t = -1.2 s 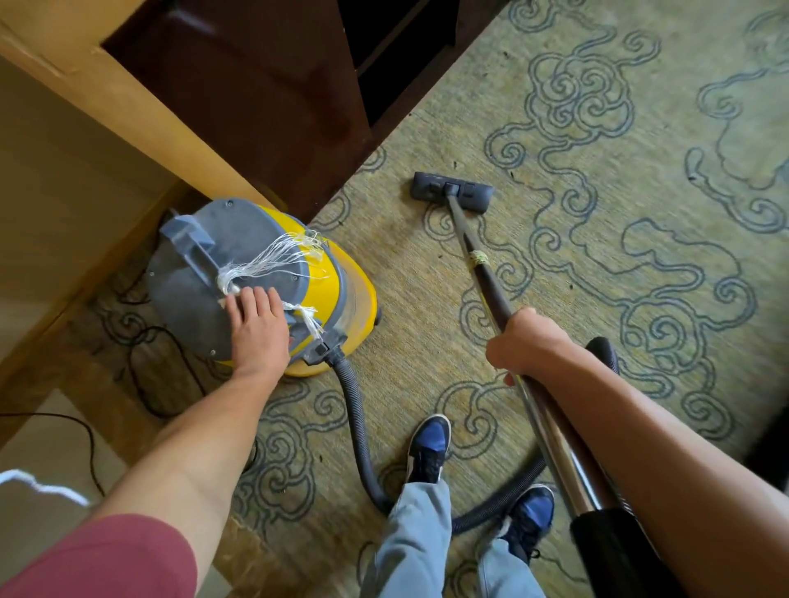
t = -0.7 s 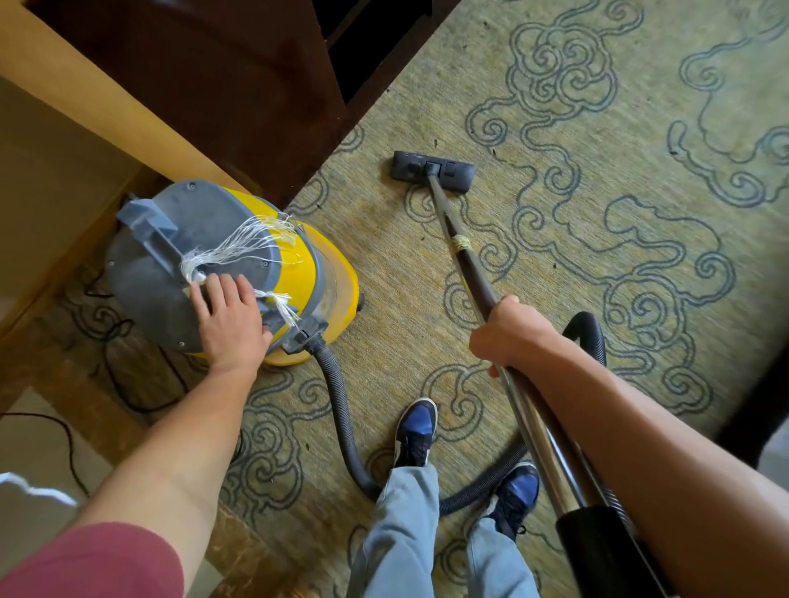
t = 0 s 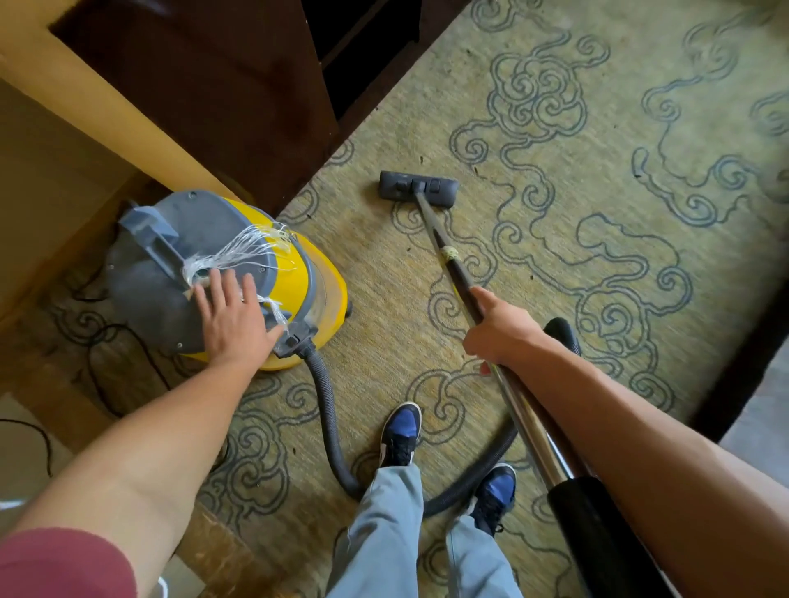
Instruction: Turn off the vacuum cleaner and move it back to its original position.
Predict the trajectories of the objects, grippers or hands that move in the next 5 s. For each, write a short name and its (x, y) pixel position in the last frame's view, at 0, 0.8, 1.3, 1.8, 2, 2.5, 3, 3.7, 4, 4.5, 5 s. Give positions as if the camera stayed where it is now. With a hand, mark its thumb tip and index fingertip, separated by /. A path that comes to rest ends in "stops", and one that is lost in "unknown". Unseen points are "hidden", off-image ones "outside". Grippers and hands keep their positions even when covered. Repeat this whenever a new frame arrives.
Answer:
yellow and grey vacuum canister: (222, 279) (222, 279) (222, 279) (222, 279) (222, 279) (222, 279) (215, 279) (157, 342) (100, 384) outside outside
metal vacuum wand with floor nozzle and hose: (483, 323) (663, 393) outside (551, 350) (451, 372) (447, 349) (408, 346) (313, 401) (240, 431) outside outside
left hand: (281, 335)/(241, 283) (198, 422)/(141, 369) outside (78, 292)/(69, 287) (105, 292)/(105, 297) (192, 282)/(159, 294) (151, 240)/(189, 259) (30, 323)/(94, 333) outside outside outside
right hand: (481, 342)/(473, 281) (654, 424)/(600, 361) outside/(748, 257) (539, 402)/(521, 332) (444, 426)/(431, 360) (430, 368)/(417, 322) (400, 374)/(387, 329) (317, 437)/(290, 389) (239, 468)/(205, 418) outside outside

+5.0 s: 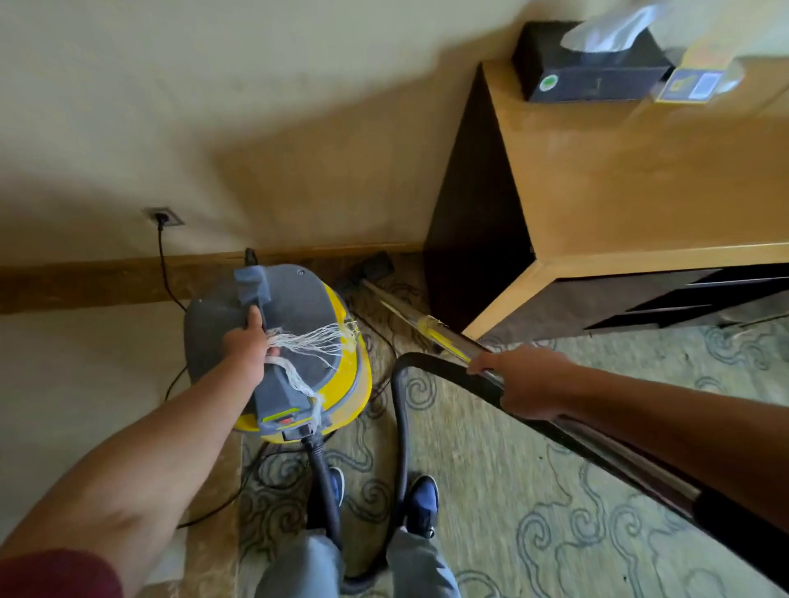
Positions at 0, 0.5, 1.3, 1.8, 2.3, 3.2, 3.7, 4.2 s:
yellow and grey vacuum canister: (277, 351) (300, 330) (275, 312) (270, 305) (253, 308) (304, 270) (321, 272) (320, 268)
metal vacuum wand with floor nozzle and hose: (503, 374) (466, 277) (448, 227) (475, 156) (467, 122) (489, 76) (493, 89) (494, 86)
left hand: (256, 302)/(265, 327) (273, 280)/(282, 302) (253, 254)/(262, 278) (241, 243)/(247, 268) (224, 242)/(236, 267) (291, 212)/(302, 233) (316, 222)/(311, 228) (321, 221)/(322, 239)
right hand: (510, 390)/(465, 360) (467, 290)/(431, 270) (459, 232)/(430, 206) (491, 154)/(459, 151) (468, 115)/(427, 127) (491, 80)/(476, 93) (493, 95)/(486, 98) (491, 92)/(491, 84)

